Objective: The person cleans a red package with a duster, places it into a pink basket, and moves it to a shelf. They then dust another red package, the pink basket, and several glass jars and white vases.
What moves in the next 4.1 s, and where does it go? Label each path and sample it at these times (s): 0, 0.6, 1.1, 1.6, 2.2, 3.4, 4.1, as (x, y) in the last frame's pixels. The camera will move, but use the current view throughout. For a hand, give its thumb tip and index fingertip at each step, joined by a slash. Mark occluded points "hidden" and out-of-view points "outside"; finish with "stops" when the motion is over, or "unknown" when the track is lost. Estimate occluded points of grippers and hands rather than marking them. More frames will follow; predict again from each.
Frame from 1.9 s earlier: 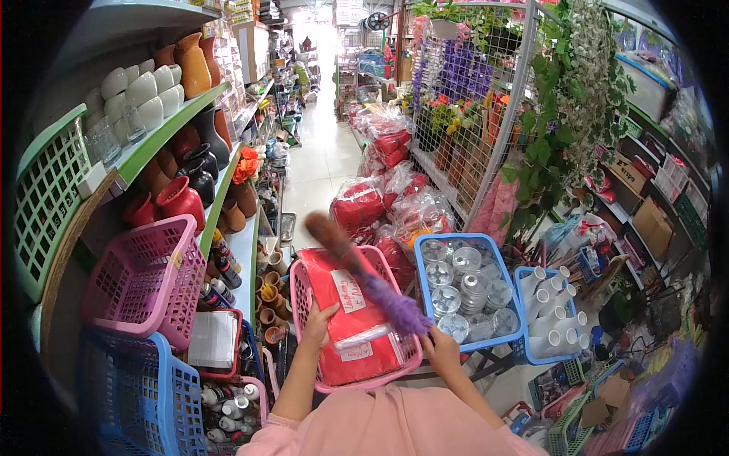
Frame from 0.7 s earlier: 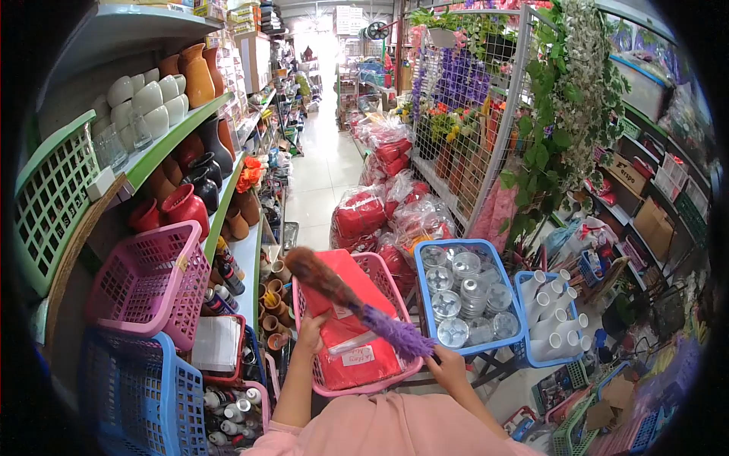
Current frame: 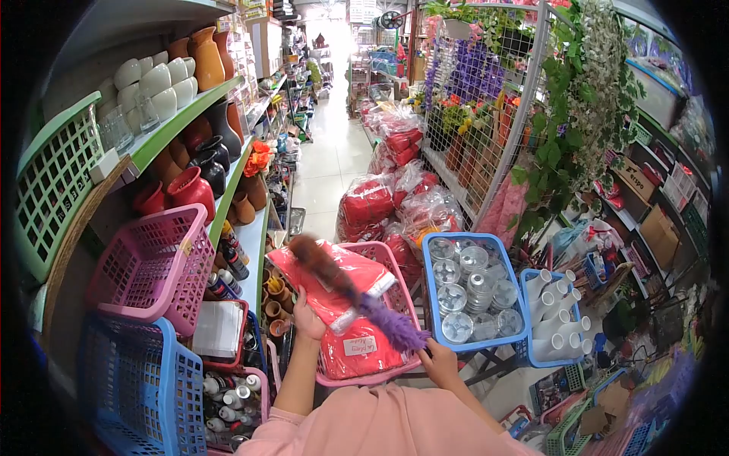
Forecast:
purple and brown duster: (360, 299) (366, 301) (363, 310) (374, 296) (362, 292) (390, 276) (385, 206)
red package with white label: (333, 283) (328, 279) (327, 277) (337, 286) (337, 290) (337, 286) (382, 303)
left hand: (299, 285)/(317, 273) (294, 285)/(311, 271) (289, 288)/(303, 274) (303, 285)/(319, 273) (309, 292)/(324, 282) (311, 296)/(322, 283) (348, 303)/(345, 295)
right hand: (415, 350)/(422, 348) (423, 354)/(429, 349) (430, 355)/(435, 350) (428, 350)/(434, 347) (419, 348)/(426, 347) (413, 331)/(414, 340) (398, 308)/(400, 296)

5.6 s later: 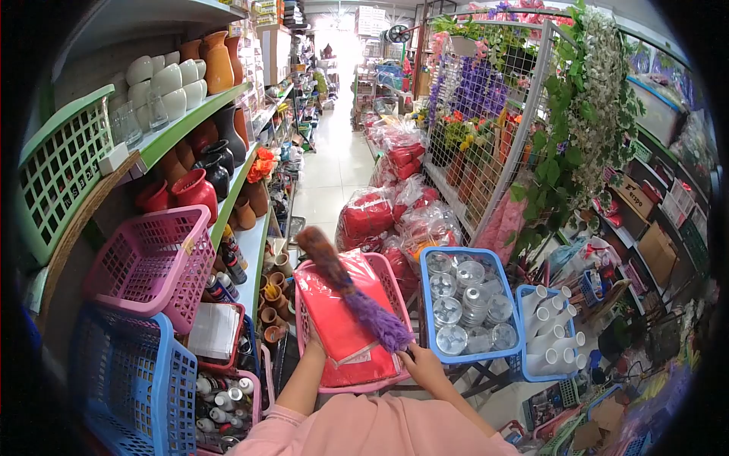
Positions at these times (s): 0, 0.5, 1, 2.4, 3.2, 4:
purple and brown duster: (352, 293) (335, 314) (378, 280) (367, 296) (301, 348) (329, 321)
red package with white label: (343, 306) (350, 300) (344, 309) (308, 299) (294, 335) (306, 390)
left hand: (335, 315)/(333, 311) (335, 322)/(334, 317) (340, 319)/(340, 315) (318, 311)/(323, 306) (288, 338)/(292, 331) (305, 401)/(307, 389)
right hand: (398, 354)/(406, 353) (403, 361)/(411, 358) (408, 350)/(416, 354) (405, 361)/(411, 361) (380, 362)/(391, 356) (395, 352)/(394, 338)

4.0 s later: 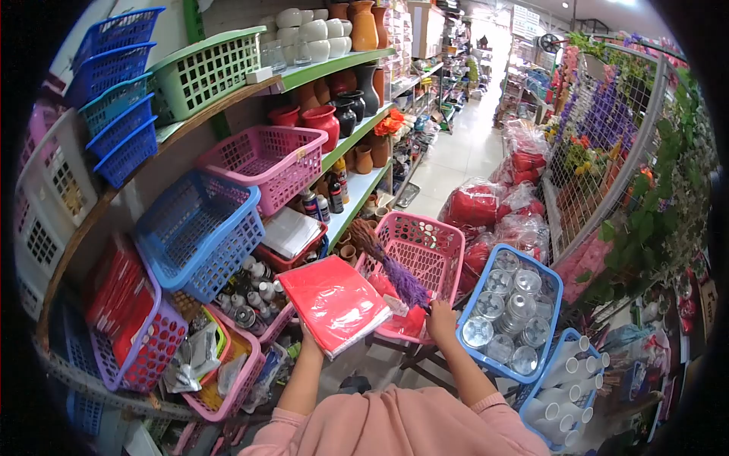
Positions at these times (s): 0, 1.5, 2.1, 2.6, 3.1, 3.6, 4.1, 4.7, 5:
purple and brown duster: (388, 266) (389, 265) (389, 265) (389, 265) (389, 265) (389, 265) (389, 265) (416, 251) (436, 266)
red package with white label: (334, 302) (105, 316) (119, 329) (127, 335) (129, 331) (129, 331) (129, 331) hidden hidden
left hand: (327, 308)/(335, 301) (100, 362)/(93, 356) (113, 355)/(106, 355) (112, 346)/(117, 354) (101, 352)/(98, 344) (320, 332)/(323, 322) (382, 304)/(386, 296) (392, 297)/(396, 284) (403, 299)/(409, 282)
right hand: (426, 317)/(432, 304) (140, 289)/(140, 283) (133, 307)/(142, 288) (139, 312)/(148, 296) (140, 315)/(143, 305) (354, 320)/(359, 315) (422, 316)/(429, 313) (428, 311)/(443, 306) (434, 322)/(446, 322)

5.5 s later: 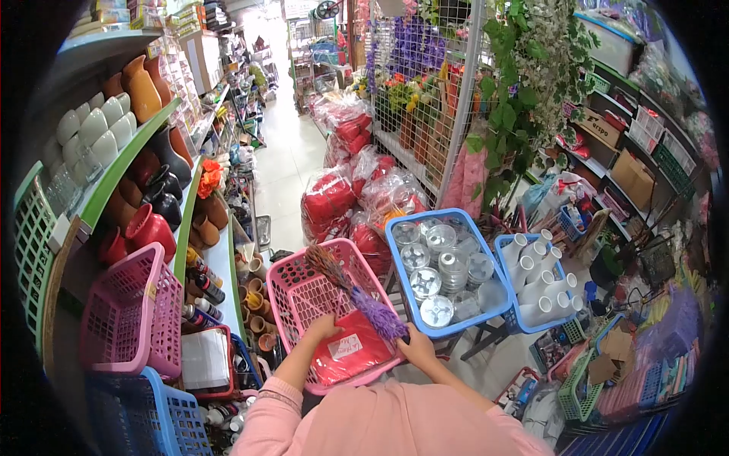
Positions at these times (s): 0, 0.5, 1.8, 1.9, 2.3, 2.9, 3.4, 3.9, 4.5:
purple and brown duster: (355, 293) (355, 274) (436, 303) (468, 278) (477, 294) (475, 295) (451, 339) (466, 313) (458, 346)
red package with white label: (347, 348) (340, 326) (425, 292) (433, 297) (456, 315) (443, 327) (448, 327) (437, 311) (429, 303)
left hand: (343, 334)/(335, 323) (331, 328)/(329, 316) (412, 308)/(401, 290) (428, 312)/(416, 293) (452, 326)/(437, 308) (439, 343)/(426, 325) (425, 346)/(423, 330) (397, 337)/(413, 315) (380, 335)/(403, 311)
right hand: (396, 338)/(404, 329) (396, 337)/(398, 323) (488, 349)/(490, 335) (499, 345)/(501, 331) (517, 348)/(518, 336) (515, 346)/(514, 333) (510, 364)/(508, 352) (510, 361)/(509, 349) (515, 361)/(513, 349)

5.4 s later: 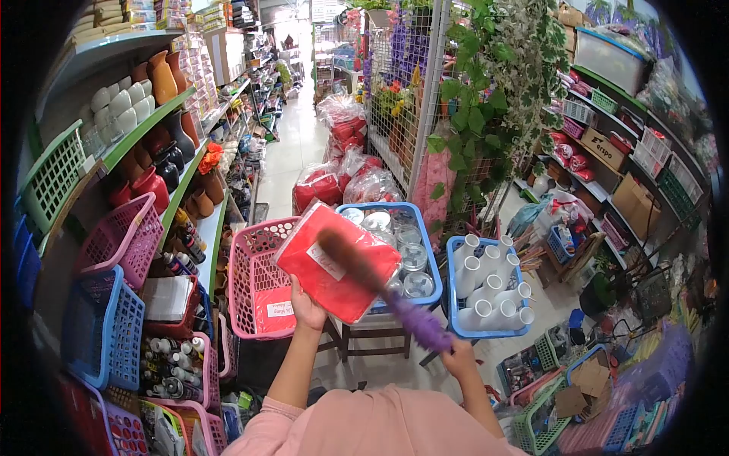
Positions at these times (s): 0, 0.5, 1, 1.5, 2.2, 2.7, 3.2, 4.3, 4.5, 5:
purple and brown duster: (388, 294) (382, 275) (439, 249) (431, 230) (260, 294) (318, 291) (318, 338) (277, 323) (285, 260) (240, 298)
red package with white label: (337, 261) (351, 281) (360, 295) (374, 309) (345, 294) hidden hidden hidden hidden (220, 249)
left hand: (290, 280)/(308, 266) (311, 279)/(336, 270) (315, 289)/(341, 283) (336, 297)/(350, 294) (345, 318)/(350, 314) unknown
right hand: (439, 347)/(440, 338) (433, 327)/(437, 318) (444, 311)/(444, 315) (413, 322)/(415, 311) (347, 342)/(347, 321) (385, 340)/(389, 327) (401, 356)/(404, 346) (351, 335)/(351, 326) (340, 313)/(346, 309) (307, 303)/(308, 296)

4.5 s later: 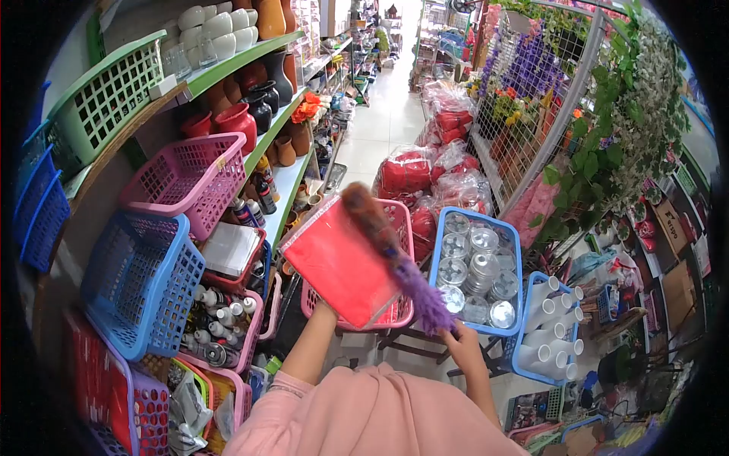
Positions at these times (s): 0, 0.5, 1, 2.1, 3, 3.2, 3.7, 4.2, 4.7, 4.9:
purple and brown duster: (399, 260) (329, 283) (373, 227) (360, 204) (371, 271) (368, 275) (334, 255) hidden hidden hidden
red package with white label: hidden (321, 224) (314, 213) (325, 237) (303, 236) (303, 241) (295, 277) (281, 331) (139, 410) (97, 404)
right hand: (441, 332)/(444, 328) (406, 311)/(407, 302) (406, 298)/(410, 290) (383, 276)/(392, 271) (387, 296)/(395, 287) (377, 291)/(392, 271) (348, 287)/(332, 277) (331, 300)/(324, 291) (146, 348)/(139, 320) (95, 346)/(92, 318)

